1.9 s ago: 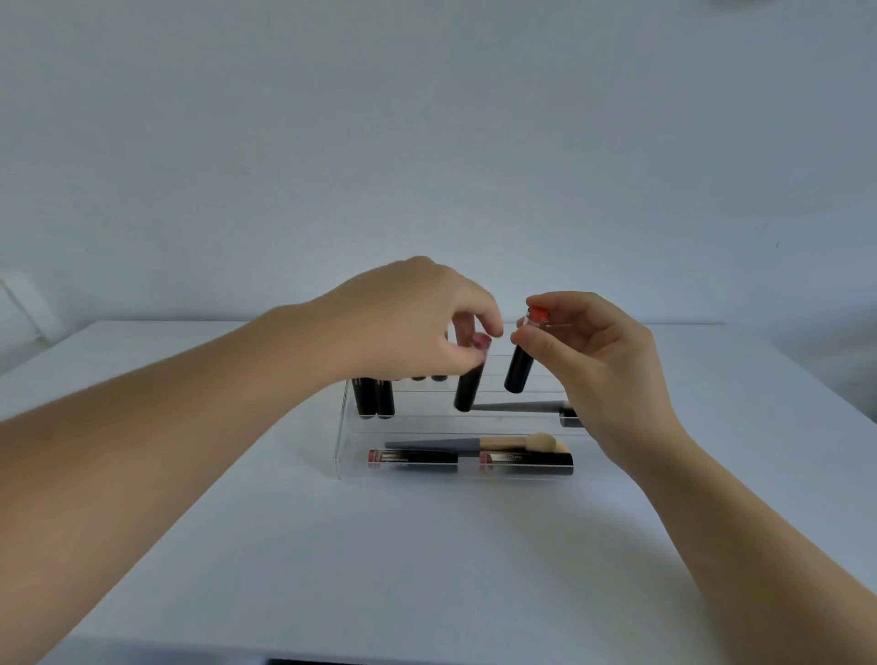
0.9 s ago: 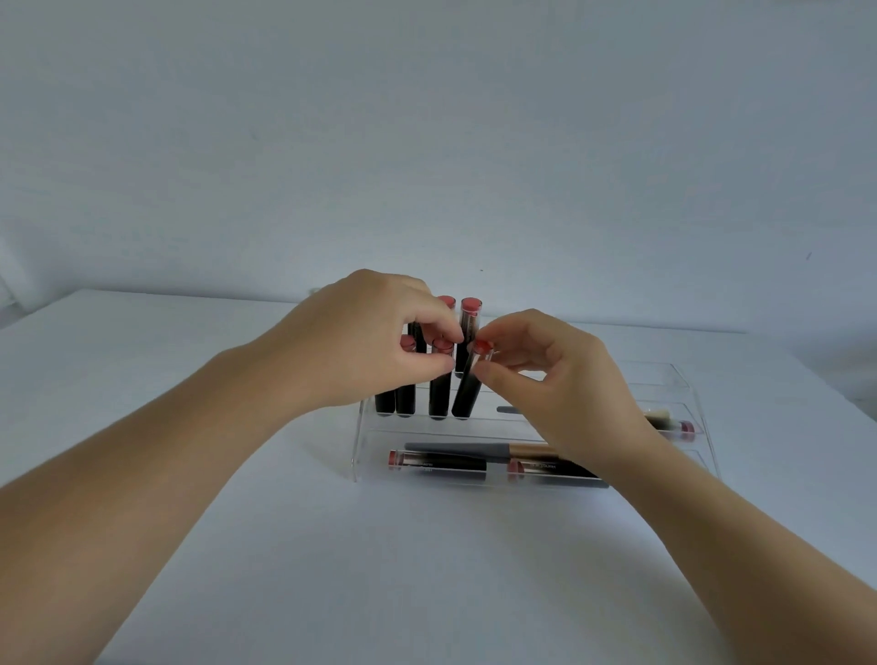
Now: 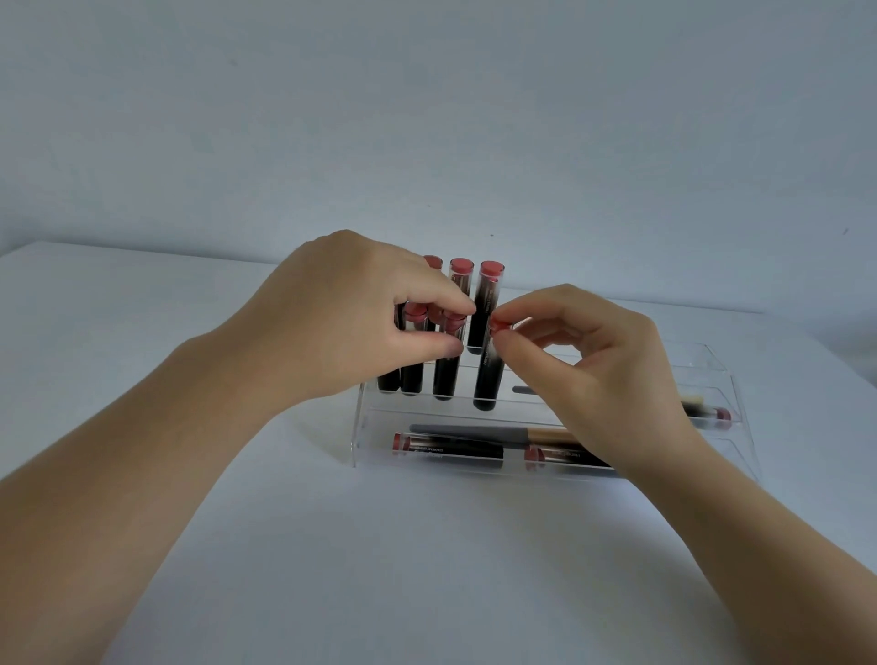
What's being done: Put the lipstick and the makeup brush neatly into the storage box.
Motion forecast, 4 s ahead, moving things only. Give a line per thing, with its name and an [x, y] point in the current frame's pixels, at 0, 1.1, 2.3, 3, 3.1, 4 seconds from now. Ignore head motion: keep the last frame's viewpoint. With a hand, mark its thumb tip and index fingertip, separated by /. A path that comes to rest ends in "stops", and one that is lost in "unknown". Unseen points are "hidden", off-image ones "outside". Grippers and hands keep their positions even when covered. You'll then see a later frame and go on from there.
left hand: [462, 343]/[478, 310] [463, 340]/[469, 303] [462, 343]/[461, 306] [411, 324]/[424, 293] [411, 325]/[428, 299] [414, 327]/[434, 304]

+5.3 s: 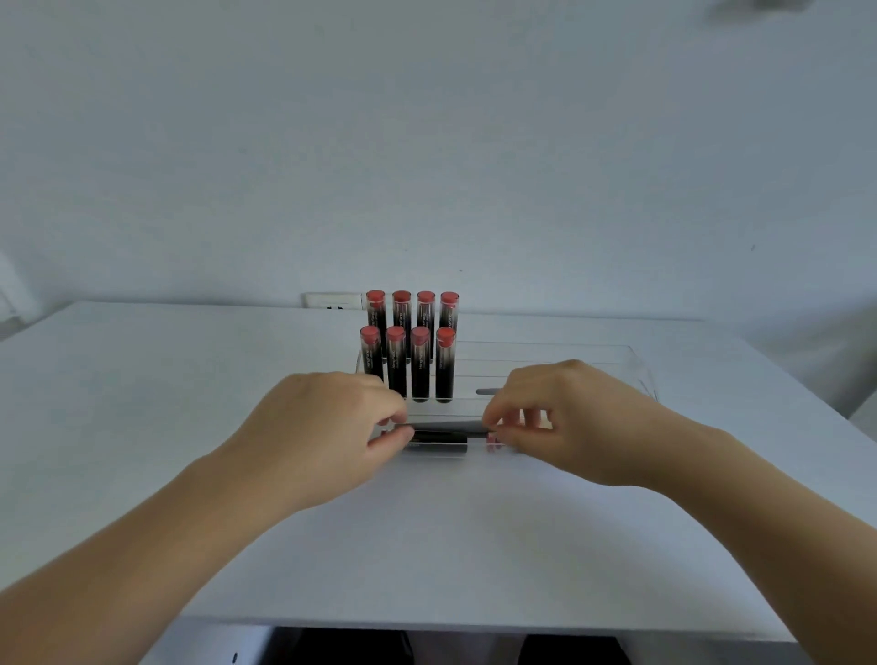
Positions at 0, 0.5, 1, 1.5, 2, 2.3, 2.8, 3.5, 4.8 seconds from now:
black lipstick with rose cap: [429, 441] [429, 441] [427, 435] [427, 437] [397, 406] [382, 408] [375, 410] [377, 409] [360, 399]
black lipstick with coral cap: [497, 441] [497, 441] [505, 431] [510, 438] [521, 431] [530, 434] [552, 442] [617, 437] [397, 408]
left hand: [413, 418]/[401, 420] [416, 431]/[410, 417] [400, 428]/[398, 437] [412, 428]/[408, 403] [389, 383]/[403, 373] [382, 395]/[412, 389] [379, 404]/[391, 377] [378, 426]/[394, 373] [361, 405]/[366, 351]
right hand: [495, 426]/[486, 429] [466, 432]/[457, 439] [475, 432]/[465, 438] [472, 437]/[462, 443] [482, 428]/[472, 437] [503, 429]/[477, 440] [556, 434]/[510, 440] [600, 435]/[575, 437] [414, 389]/[402, 375]

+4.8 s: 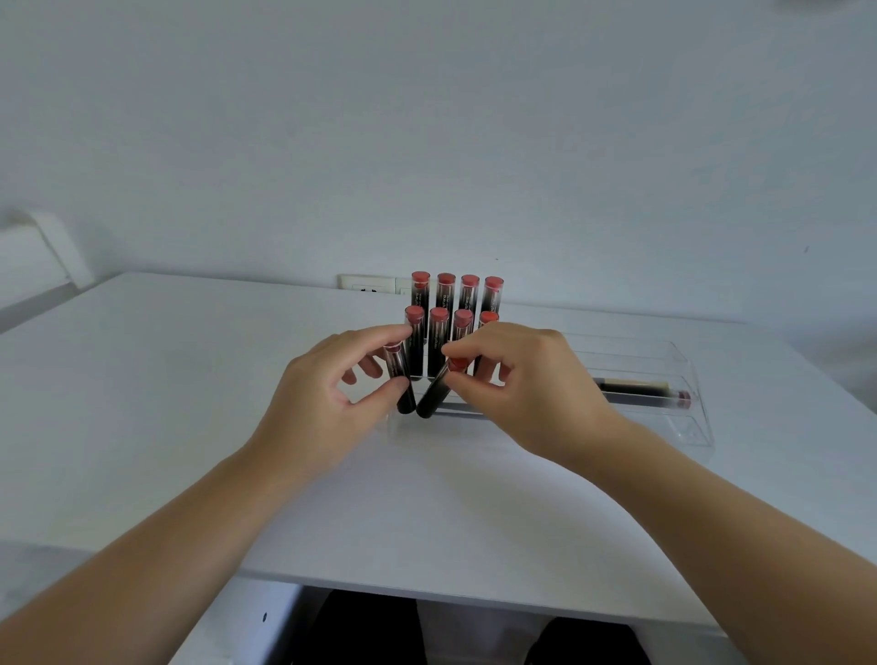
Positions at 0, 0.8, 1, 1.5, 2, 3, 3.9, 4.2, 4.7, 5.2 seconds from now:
black lipstick with coral cap: [441, 387] [455, 387] [442, 389] [510, 391] [440, 382] [434, 382] stops
left hand: [400, 383]/[410, 330] [404, 386]/[404, 327] [407, 391]/[407, 343] [406, 390]/[412, 347] [405, 386]/[415, 337] [408, 396]/[412, 336] [410, 400]/[409, 336] [404, 401]/[409, 343] [407, 401]/[403, 334] [418, 402]/[392, 334]
right hand: [455, 371]/[443, 356] [467, 370]/[458, 354] [452, 374]/[441, 359] [508, 373]/[491, 362] [449, 364]/[446, 360] [436, 376]/[431, 352] [433, 386]/[429, 354] [434, 386]/[430, 354] [553, 360]/[547, 353] [637, 359]/[591, 385]

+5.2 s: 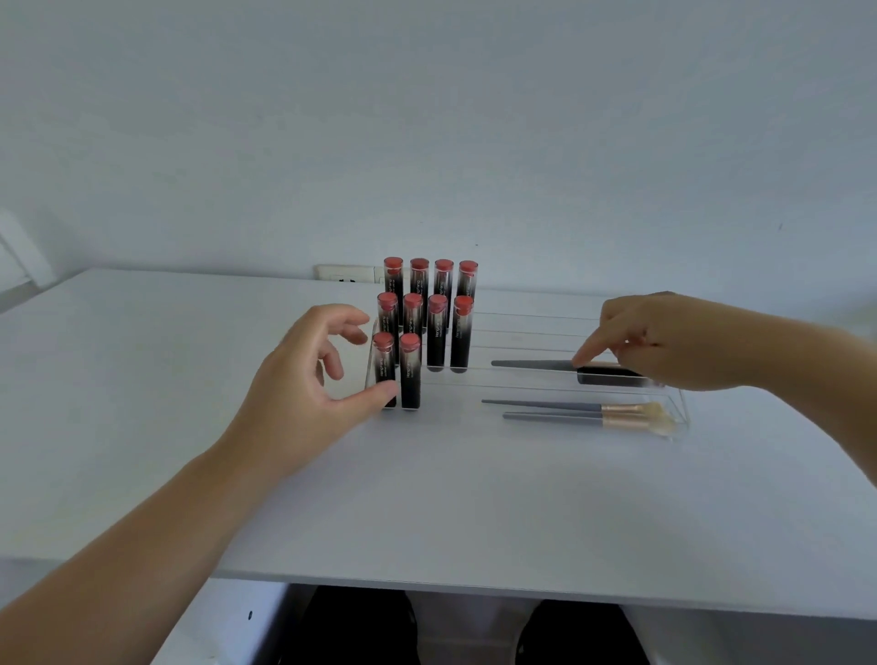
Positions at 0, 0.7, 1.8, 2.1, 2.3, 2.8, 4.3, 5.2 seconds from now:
black lipstick with mauve cap: [617, 376] [623, 365] [575, 303] [548, 325] [568, 330] [526, 340] [442, 375] [439, 374]
left hand: [396, 391]/[366, 323] [411, 424]/[395, 296] stops
right hand: [616, 341]/[571, 368] [617, 348]/[579, 366] [584, 306]/[563, 317] [557, 334]/[521, 324] [559, 334]/[536, 326] [525, 307]/[510, 303] [453, 358]/[439, 340] [444, 362]/[434, 339]

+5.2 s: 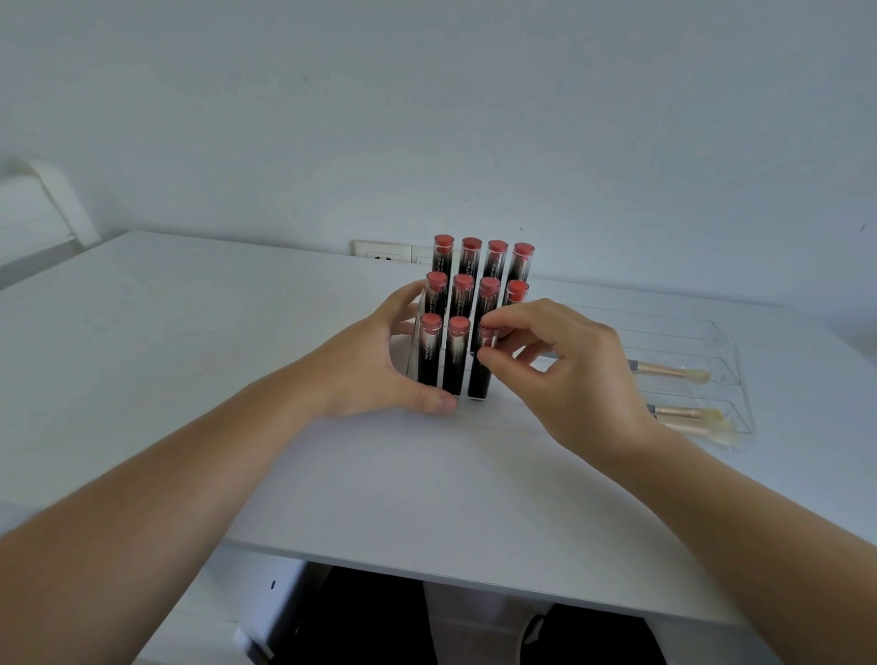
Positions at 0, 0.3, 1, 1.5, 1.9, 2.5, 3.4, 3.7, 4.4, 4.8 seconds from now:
large gray-handled makeup brush: [678, 428] [678, 428] [678, 428] [678, 428] [694, 430] [680, 429] [711, 318] [677, 316] [670, 332] [670, 332]
right hand: [490, 348]/[483, 324] [486, 352]/[485, 322] [652, 404]/[643, 416] [657, 408]/[655, 423] [659, 422]/[673, 422] [691, 427]/[730, 432] [729, 332]/[739, 337] [704, 317]/[719, 327] [631, 374]/[606, 357] [638, 410]/[619, 400]

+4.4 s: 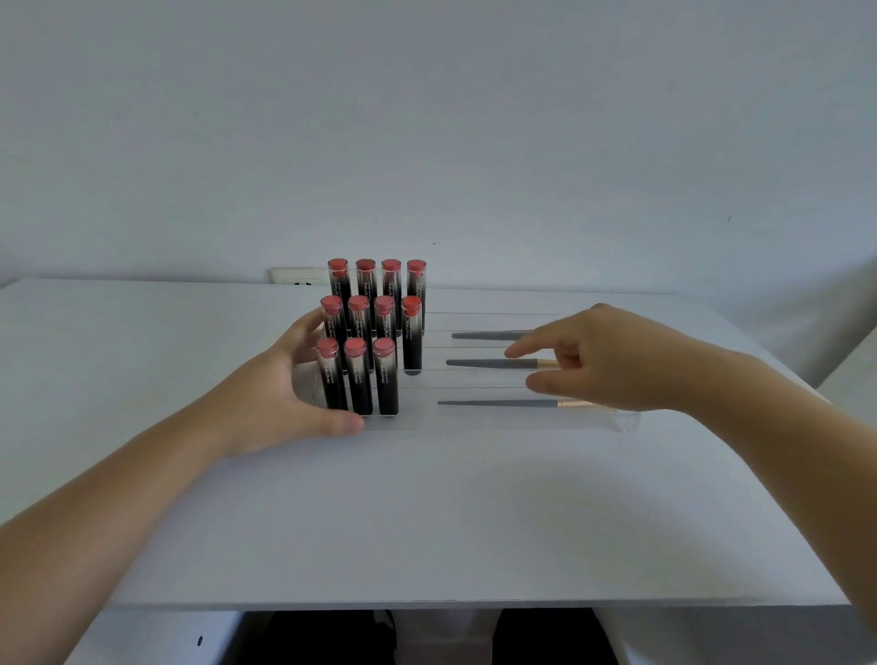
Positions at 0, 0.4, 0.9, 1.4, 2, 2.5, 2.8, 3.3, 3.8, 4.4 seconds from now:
large gray-handled makeup brush: [514, 335] [514, 335] [514, 335] [514, 335] [514, 335] [514, 335] [514, 335] [534, 338] [528, 330] [528, 330]
slim gray-handled makeup brush: [530, 403] [527, 403] [530, 421] stops
left hand: [360, 431]/[343, 299] [360, 431]/[341, 298] [361, 431]/[344, 297] [359, 431]/[342, 298] [360, 431]/[342, 296] [362, 430]/[341, 297] [362, 430]/[341, 298] [359, 431]/[341, 298] [358, 430]/[341, 298] [354, 410]/[344, 310]
right hand: [528, 374]/[505, 360] [530, 408]/[519, 400] [539, 427]/[540, 415] [538, 377]/[539, 360] [543, 377]/[544, 370] [545, 380]/[541, 375] [556, 316]/[547, 320] [595, 318]/[556, 337] [614, 326]/[601, 312] [601, 332]/[579, 345]

